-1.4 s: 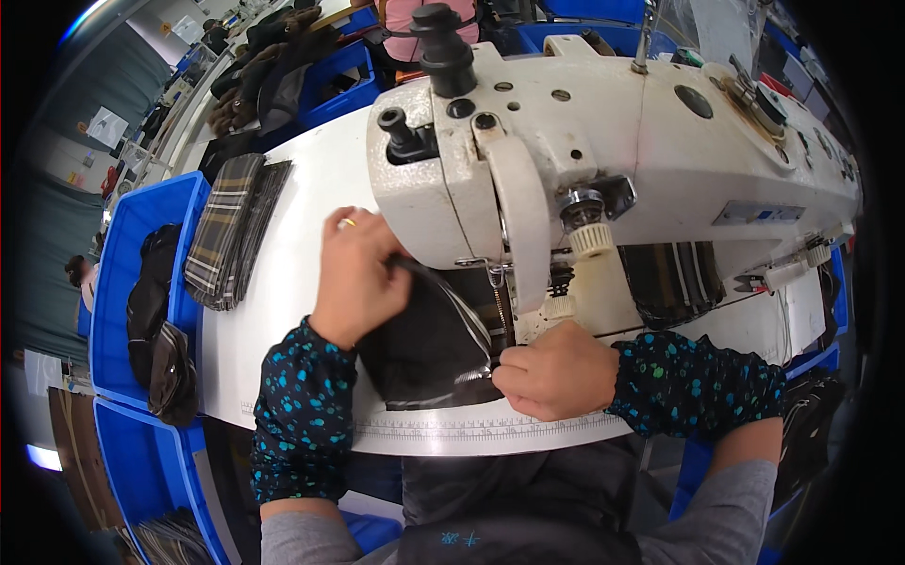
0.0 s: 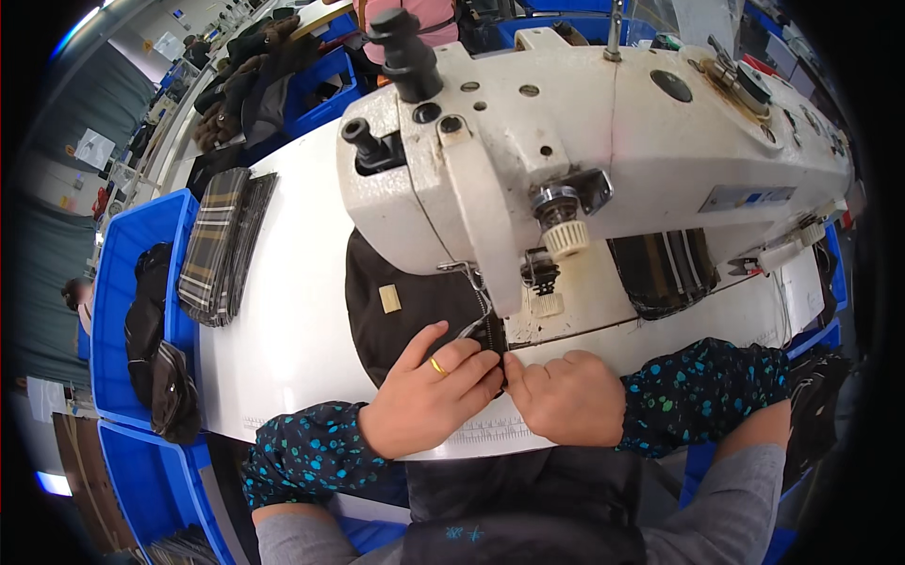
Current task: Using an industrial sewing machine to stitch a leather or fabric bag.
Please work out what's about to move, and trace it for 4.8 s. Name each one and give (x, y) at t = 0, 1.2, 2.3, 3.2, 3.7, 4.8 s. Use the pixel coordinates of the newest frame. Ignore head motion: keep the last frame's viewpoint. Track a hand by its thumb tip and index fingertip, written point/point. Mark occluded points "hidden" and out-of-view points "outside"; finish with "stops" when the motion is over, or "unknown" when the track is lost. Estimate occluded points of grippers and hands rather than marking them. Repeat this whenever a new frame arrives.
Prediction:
dark brown zippered fabric pouch: (420, 311) (405, 284) (405, 282) (382, 293) stops
left hand: (473, 394)/(496, 373) (469, 333)/(489, 314) (468, 334)/(487, 304) (484, 324)/(480, 298) (469, 340)/(479, 296) (461, 345)/(472, 300)
right hand: (523, 382)/(524, 367) (512, 352)/(513, 341) (518, 349)/(507, 328) (521, 328)/(516, 321) (508, 340)/(518, 337) (509, 338)/(500, 315)

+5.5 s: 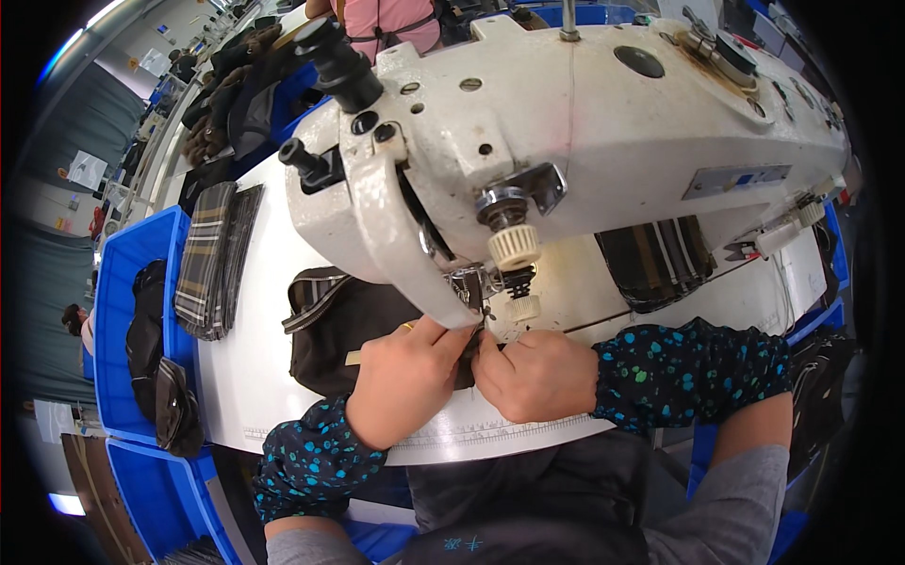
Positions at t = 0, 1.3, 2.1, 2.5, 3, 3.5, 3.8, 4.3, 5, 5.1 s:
dark brown zippered fabric pouch: (379, 325) (373, 315) (377, 312) (366, 296) (361, 295) (359, 289) (357, 287) (354, 284) (412, 374) (413, 376)
left hand: (448, 354)/(469, 322) (457, 328)/(471, 290) (460, 345)/(470, 314) (454, 319)/(469, 288) (449, 321)/(467, 295) (448, 323)/(470, 298) (453, 335)/(471, 299) (444, 305)/(457, 282) stops
right hand: (492, 377)/(495, 356) (502, 357)/(489, 336) (504, 375)/(494, 348) (502, 346)/(486, 323) (506, 353)/(476, 316) (502, 350)/(479, 325) (504, 352)/(479, 327) (503, 352)/(484, 329) (492, 363)/(474, 342) (491, 368)/(473, 346)

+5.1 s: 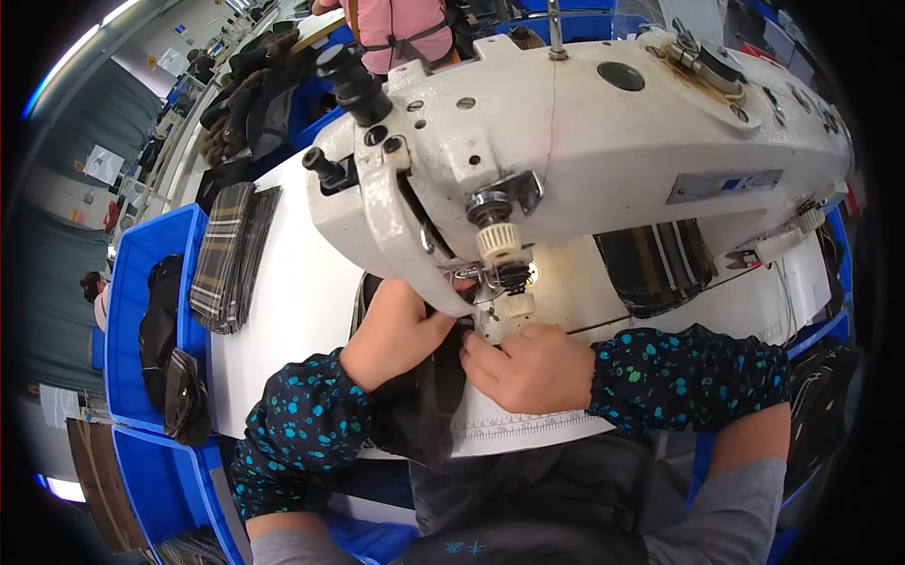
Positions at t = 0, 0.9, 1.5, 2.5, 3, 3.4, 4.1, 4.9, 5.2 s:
dark brown zippered fabric pouch: (419, 373) (421, 385) (419, 381) (426, 382) (433, 367) (425, 368) (428, 367) (428, 355) (428, 330)
left hand: (458, 307)/(463, 288) (458, 313)/(468, 296) (466, 309)/(473, 295) (475, 333)/(466, 329) (395, 346)/(339, 297) (369, 401)/(345, 359) (468, 457)/(473, 448) (490, 413)/(496, 362) (482, 380)/(486, 333)
right hand: (494, 368)/(478, 346) (490, 386)/(476, 366) (491, 392)/(475, 369) (507, 396)/(496, 363) (518, 371)/(513, 343) (518, 456)/(514, 446) (510, 465)/(512, 455) (514, 478)/(520, 461) (504, 438)/(516, 429)

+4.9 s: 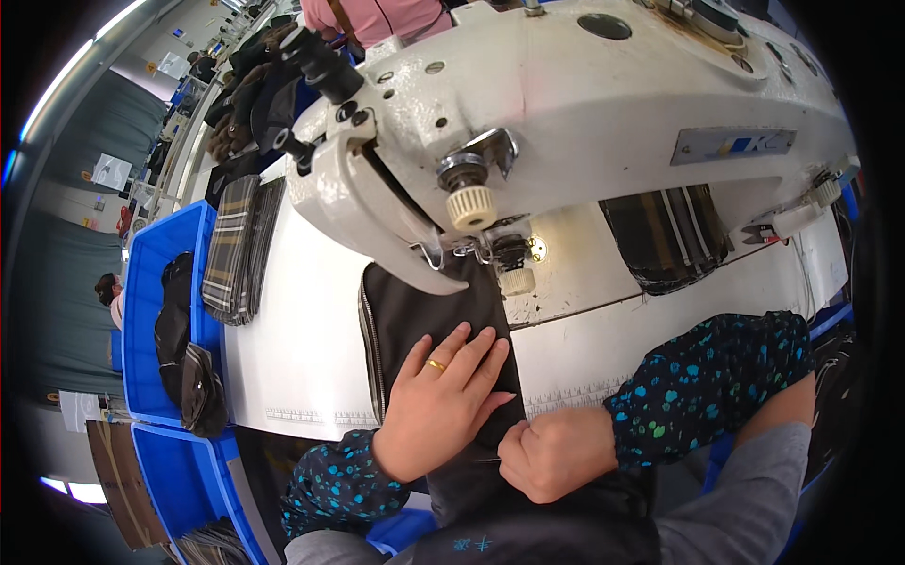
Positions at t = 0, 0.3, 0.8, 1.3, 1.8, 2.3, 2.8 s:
dark brown zippered fabric pouch: (436, 339) (434, 313) (429, 290) (421, 298) (416, 287) (400, 256) (373, 255)
left hand: (500, 397)/(504, 344) (491, 363)/(493, 315) (469, 354)/(484, 307) (468, 374)/(484, 345) (469, 345)/(489, 315) (443, 287)/(456, 270) (428, 313)/(443, 286)
right hand: (525, 464)/(531, 446) (515, 423)/(527, 413) (511, 364)/(516, 356) (519, 375)/(519, 365) (522, 348)/(512, 328) (521, 326)/(530, 323) (493, 314)/(501, 303)

